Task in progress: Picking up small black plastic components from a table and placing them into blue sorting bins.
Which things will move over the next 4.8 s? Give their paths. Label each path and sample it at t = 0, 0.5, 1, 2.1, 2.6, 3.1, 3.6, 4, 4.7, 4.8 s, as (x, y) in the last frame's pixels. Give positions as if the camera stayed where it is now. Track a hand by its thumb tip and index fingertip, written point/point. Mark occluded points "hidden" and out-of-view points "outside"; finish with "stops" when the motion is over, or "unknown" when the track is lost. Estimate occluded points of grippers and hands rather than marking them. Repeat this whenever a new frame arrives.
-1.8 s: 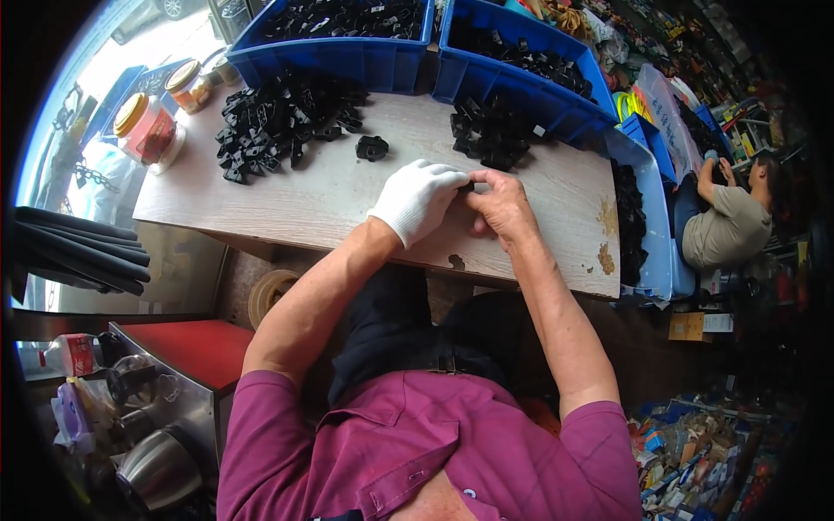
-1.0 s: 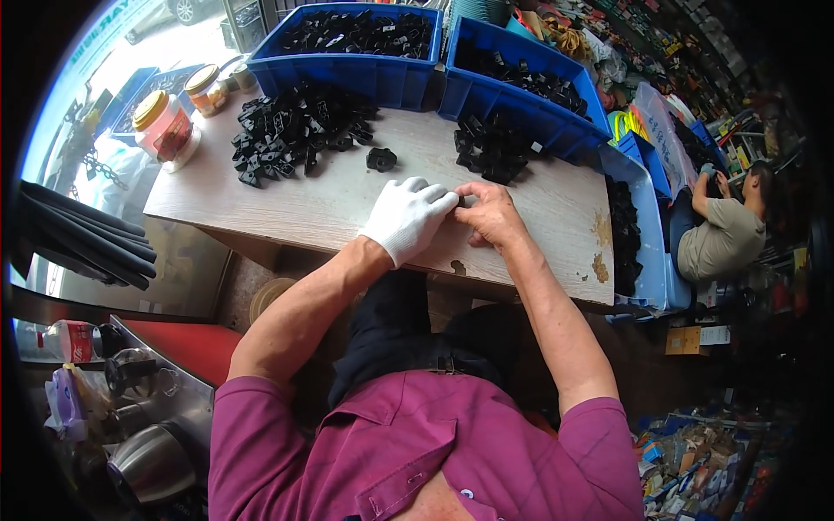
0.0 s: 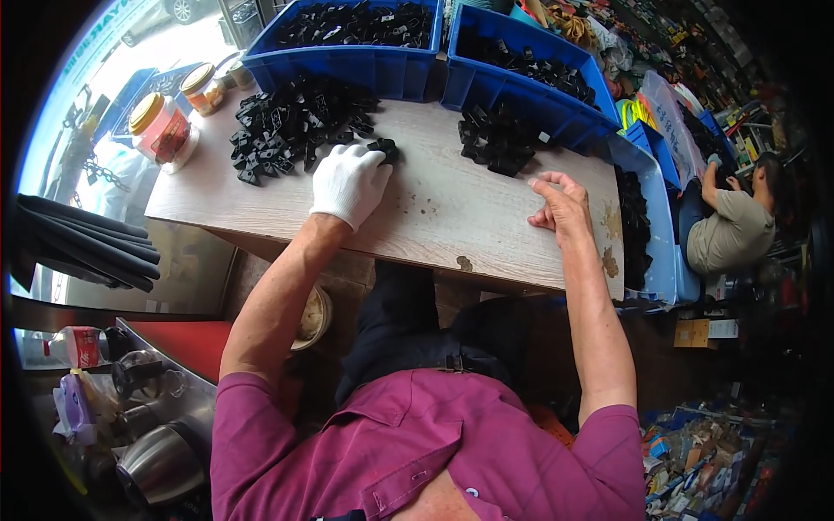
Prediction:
black plastic clip insert: (388, 154) (394, 150) hidden (395, 144) (416, 157) (471, 181) hidden hidden hidden hidden
black plastic clip housing: hidden (509, 170) (496, 181) (481, 185) (468, 184) (478, 183) (479, 187) (475, 191) (486, 186) (498, 188)
left hand: (383, 167)/(381, 159) (396, 156)/(391, 145) (401, 146)/(394, 143) (384, 144)/(377, 143) (410, 164)/(416, 148) (466, 179)/(476, 171) (465, 184)/(479, 174) (461, 193)/(479, 181) (376, 137)/(382, 123) (375, 140)/(381, 130)
right hand: (534, 179)/(539, 176) (506, 173)/(514, 168) (505, 176)/(507, 187) (489, 194)/(492, 172) (477, 195)/(482, 177) (482, 195)/(484, 183) (483, 199)/(482, 186) (480, 202)/(480, 188) (486, 197)/(493, 193) (498, 196)/(505, 194)

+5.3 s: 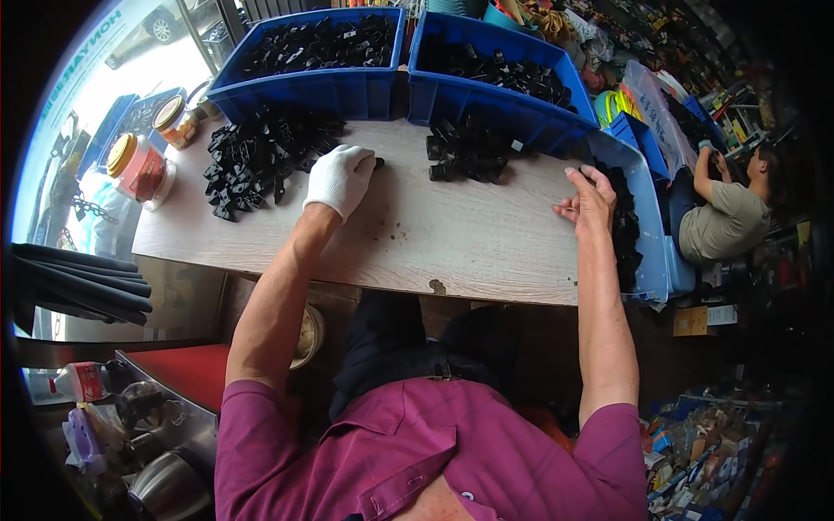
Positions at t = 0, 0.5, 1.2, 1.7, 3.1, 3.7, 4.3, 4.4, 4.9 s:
black plastic clip insert: (378, 163) (378, 161) (396, 173) hidden hidden hidden hidden hidden hidden
black plastic clip housing: hidden (500, 163) (463, 200) (463, 205) (465, 199) hidden hidden hidden hidden
black plastic clip insert: hidden hidden hidden hidden hidden (356, 191) (372, 187) (375, 186) (389, 182)
left hand: (370, 157)/(371, 154) (369, 163)/(369, 157) (385, 180)/(393, 164) (443, 198)/(460, 191) (306, 199)/(314, 180) (344, 198)/(349, 191) (407, 207)/(405, 198) (408, 206)/(406, 200) (381, 183)/(390, 170)
right hand: (567, 169)/(577, 167) (485, 168)/(495, 150) (473, 209)/(482, 201) (469, 219)/(471, 209) (468, 212)/(476, 205) (560, 179)/(563, 185) (505, 180)/(505, 157) (503, 179)/(502, 158) (498, 179)/(506, 178)

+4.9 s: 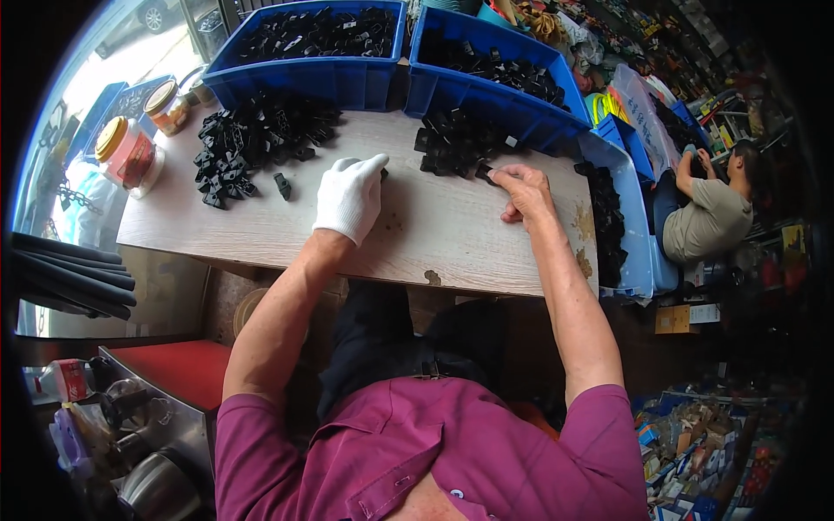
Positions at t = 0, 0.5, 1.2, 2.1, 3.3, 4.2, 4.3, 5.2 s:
black plastic clip insert: (383, 173) (387, 211) (394, 203) (410, 215) hidden hidden hidden hidden
black plastic clip housing: (486, 173) (488, 176) (481, 197) (469, 203) (474, 208) (475, 209) (473, 207) hidden
left hand: (375, 174)/(385, 161) (358, 194)/(370, 173) (390, 206)/(385, 199) (406, 222)/(406, 208) (457, 205)/(473, 198) (369, 193)/(392, 171) (346, 187)/(367, 167) (346, 198)/(349, 180)
right hand: (490, 174)/(496, 174) (483, 183)/(494, 177) (476, 204)/(485, 200) (466, 213)/(475, 207) (468, 217)/(470, 205) (471, 217)/(476, 210) (471, 216)/(477, 210) (533, 164)/(546, 150)

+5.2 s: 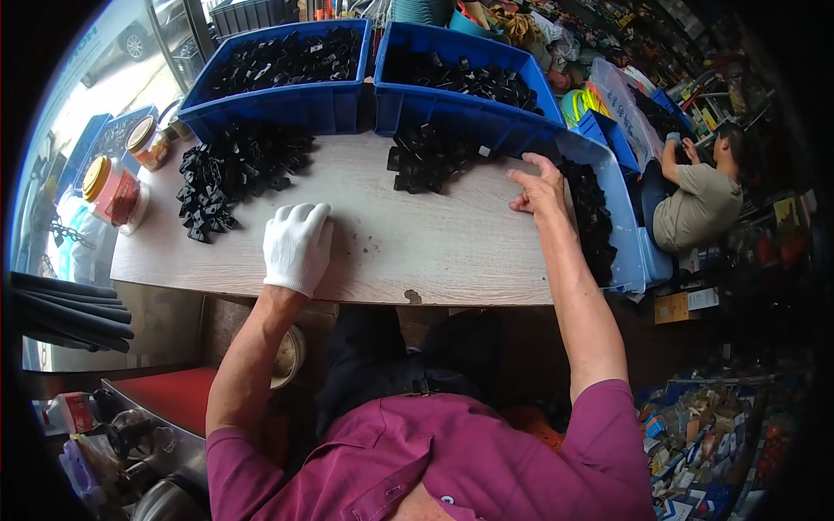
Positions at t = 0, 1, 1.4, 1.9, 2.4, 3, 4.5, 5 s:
black plastic clip insert: (265, 214) (265, 214) (265, 214) (265, 214) (265, 214) (265, 214) (409, 221) hidden
black plastic clip housing: hidden (498, 174) (497, 179) (465, 195) (465, 195) (463, 213) (430, 217) (440, 221)
black plastic clip housing: hidden (491, 184) (489, 189) hidden hidden hidden (433, 203) (433, 203)
left hand: (326, 223)/(327, 205) (330, 216)/(333, 198) (338, 218)/(335, 194) (456, 211)/(450, 201) (459, 218)/(457, 180) (453, 219)/(466, 195) (400, 223)/(407, 201) (413, 234)/(425, 219)
right hand: (512, 172)/(525, 156) (495, 175)/(496, 178) (495, 177)/(496, 179) (458, 198)/(459, 201) (464, 198)/(461, 203) (465, 195)/(458, 207) (419, 230)/(422, 214) (431, 233)/(424, 216)

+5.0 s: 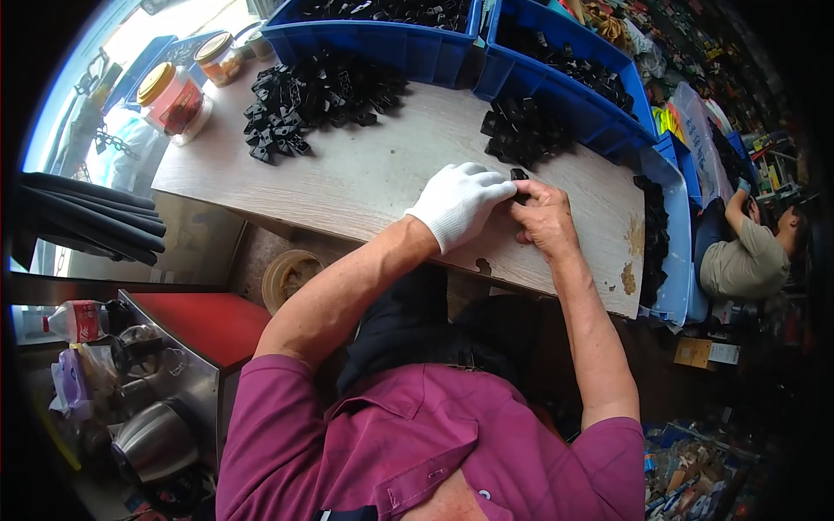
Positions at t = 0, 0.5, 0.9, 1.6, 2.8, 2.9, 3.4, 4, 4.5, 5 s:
black plastic clip housing: (519, 175) (519, 175) (519, 175) (519, 175) (517, 175) (511, 175) (504, 179) (506, 196) stops
black plastic clip insert: hidden hidden (282, 133) (455, 182) (476, 190) (472, 186) (493, 171) (498, 193) hidden hidden
left hand: (491, 202)/(507, 190) (474, 198)/(492, 181) (282, 138)/(282, 119) (437, 173)/(450, 168) (458, 196)/(463, 192) (458, 192)/(463, 181) (485, 176)/(491, 161) (487, 194)/(501, 180) (484, 195)/(501, 184) (475, 212)/(494, 197)
right hand: (508, 206)/(503, 187) (502, 209)/(503, 195) (503, 198)/(511, 189) (634, 181)/(635, 184) (509, 180)/(530, 178) (507, 182)/(525, 181) (492, 191)/(497, 183) (489, 205)/(490, 193) stops

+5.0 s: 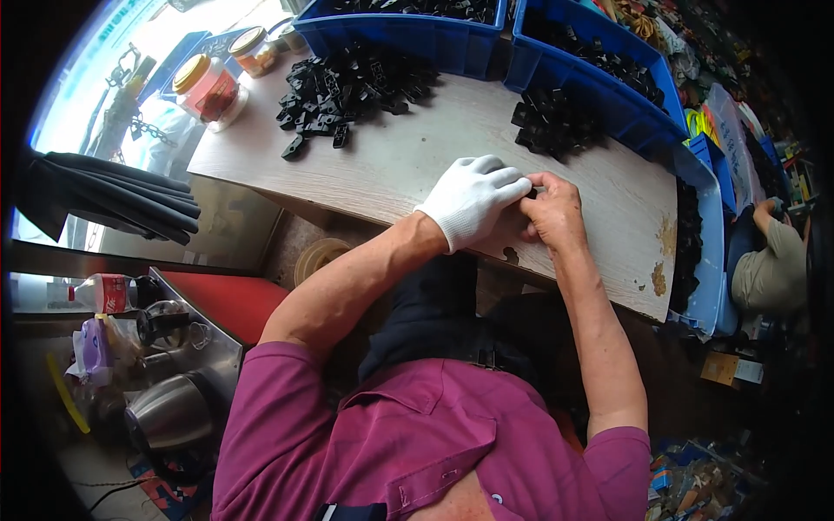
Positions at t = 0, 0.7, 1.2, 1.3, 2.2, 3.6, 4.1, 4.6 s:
black plastic clip housing: (533, 193) (519, 183) (652, 181) hidden hidden hidden hidden hidden
black plastic clip insert: (294, 147) (306, 145) (458, 158) (483, 160) (487, 147) (465, 137) (450, 134) (472, 151)
black plastic clip housing: hidden hidden hidden hidden (544, 145) (525, 159) (525, 163) (521, 171)
left hand: (505, 203)/(524, 188) (307, 149)/(303, 138) (454, 168)/(459, 141) (478, 171)/(482, 141) (470, 168)/(492, 151) (466, 146)/(462, 130) (447, 134)/(444, 124) (465, 157)/(470, 142)
right hand: (520, 203)/(517, 186) (510, 192)/(519, 183) (647, 174)/(648, 180) (619, 172)/(619, 180) (531, 148)/(542, 138) (523, 171)/(533, 163) (521, 173)/(533, 170) (520, 182)/(529, 176)

